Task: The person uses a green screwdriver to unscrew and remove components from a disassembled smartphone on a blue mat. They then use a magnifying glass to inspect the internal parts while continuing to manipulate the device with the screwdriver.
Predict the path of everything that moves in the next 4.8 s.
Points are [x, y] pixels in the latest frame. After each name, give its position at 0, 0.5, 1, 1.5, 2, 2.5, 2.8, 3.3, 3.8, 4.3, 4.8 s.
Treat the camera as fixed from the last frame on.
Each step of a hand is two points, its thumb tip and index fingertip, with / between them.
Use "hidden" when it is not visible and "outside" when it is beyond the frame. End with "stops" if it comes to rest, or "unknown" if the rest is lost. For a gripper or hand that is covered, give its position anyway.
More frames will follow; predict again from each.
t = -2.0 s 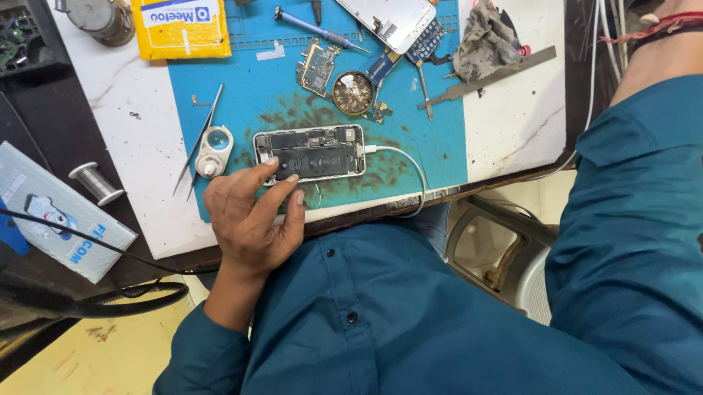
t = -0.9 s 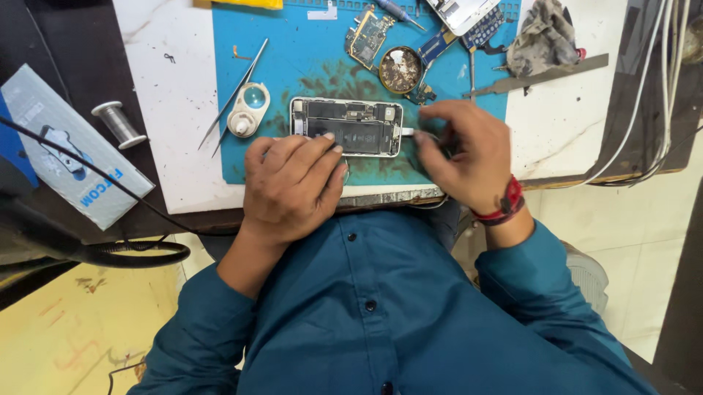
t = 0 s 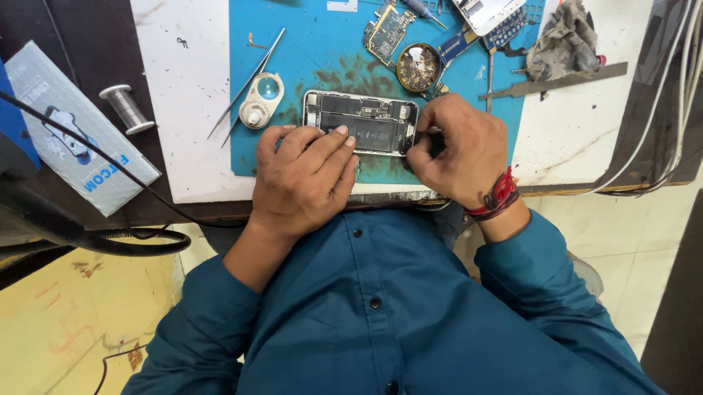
white charging cable: [439, 207] [430, 203] [420, 197] stops
right hand: [421, 140]/[427, 128] [371, 128]/[379, 113] [367, 121]/[375, 113] [365, 119]/[371, 110] [364, 113]/[378, 109] [362, 113]/[379, 109] [367, 119]/[379, 109] [364, 122]/[380, 116] [364, 124]/[376, 112] [359, 121]/[369, 113] [366, 125]/[376, 116]

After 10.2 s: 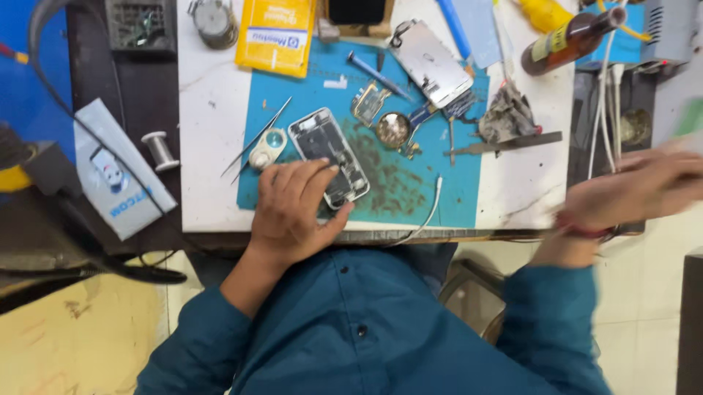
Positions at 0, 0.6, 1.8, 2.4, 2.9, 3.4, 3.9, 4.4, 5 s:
opened white smartphone: [330, 158] [319, 148] [290, 125] stops
green-handled soldering iron (screwdriver-like tool): [690, 118] [435, 179] [464, 179] [458, 193] [430, 176] [430, 174] [430, 172] [424, 173] [438, 170]
small white magnifying loupe: [268, 148] [268, 148] [267, 150] [274, 175] stops
left hand: [347, 210]/[333, 173] [341, 200]/[327, 168] [284, 166]/[254, 132] [285, 180]/[265, 160] [383, 157]/[365, 114] [389, 151]/[375, 114] stops
right hand: [693, 140]/outside [419, 161]/[427, 160] [485, 174]/[469, 172] [447, 173]/[448, 167] [415, 159]/[422, 154] [416, 162]/[422, 158] [415, 162]/[420, 155] [409, 167]/[409, 157] [426, 149]/[423, 157]

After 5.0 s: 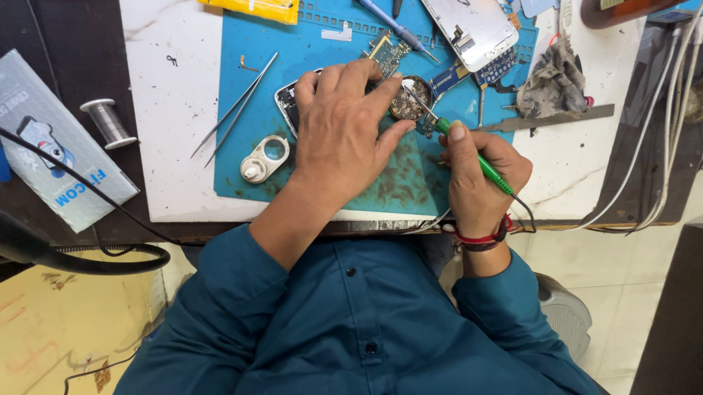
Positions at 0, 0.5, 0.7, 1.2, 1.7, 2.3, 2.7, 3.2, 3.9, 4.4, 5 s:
green-handled soldering iron (screwdriver-like tool): [469, 154] [458, 151] [454, 159] [456, 155] [458, 152] [467, 147] [453, 154] [444, 162] [465, 150] [463, 148] [511, 171]
left hand: [411, 127]/[397, 79] [412, 127]/[398, 79] [413, 126]/[399, 77] [412, 125]/[398, 76] [413, 125]/[399, 76] [412, 123]/[397, 74] [413, 124]/[400, 75] [411, 122]/[400, 73] [413, 122]/[400, 73] [414, 123]/[401, 74] [279, 171]/[236, 139]
right hand: [457, 126]/[450, 135] [439, 139]/[450, 127] [434, 146]/[442, 132] [435, 143]/[443, 129] [434, 141]/[442, 129] [447, 127]/[452, 121] [435, 142]/[442, 128] [433, 147]/[431, 133] [450, 126]/[449, 132] [445, 130]/[452, 124] [550, 167]/[504, 186]

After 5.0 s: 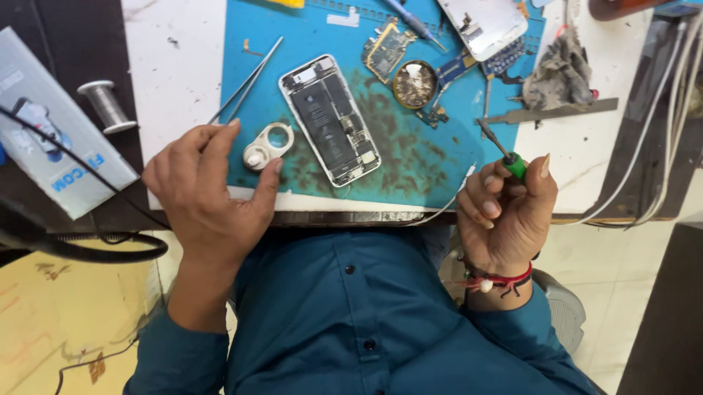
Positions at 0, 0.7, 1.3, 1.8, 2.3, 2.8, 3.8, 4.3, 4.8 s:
green-handled soldering iron (screwdriver-like tool): [513, 165] [478, 192] [452, 156] [437, 159] [434, 161] stops
small white magnifying loupe: [268, 146] [268, 149] [333, 129] [338, 125] [342, 127] stops
left hand: [277, 162]/[233, 128] [279, 170]/[250, 141] [341, 149]/[324, 110] [347, 145]/[328, 114] [354, 150]/[331, 116] stops
right hand: [553, 161]/[506, 180] [474, 179]/[476, 160] [437, 141]/[438, 132] [418, 142]/[425, 139] [409, 143]/[419, 142] stops

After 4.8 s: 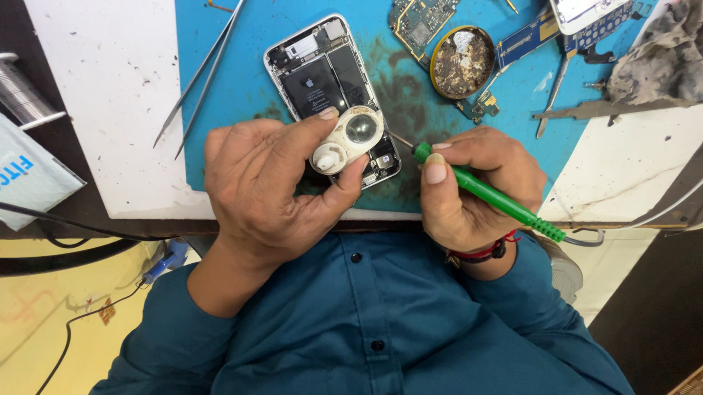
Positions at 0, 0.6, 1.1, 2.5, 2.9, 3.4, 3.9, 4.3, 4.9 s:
right hand: [436, 154]/[449, 150] [435, 154]/[448, 148] [436, 154]/[449, 148] [435, 153]/[449, 148] [437, 155]/[451, 147] [446, 157]/[463, 146] [442, 157]/[456, 150] stops

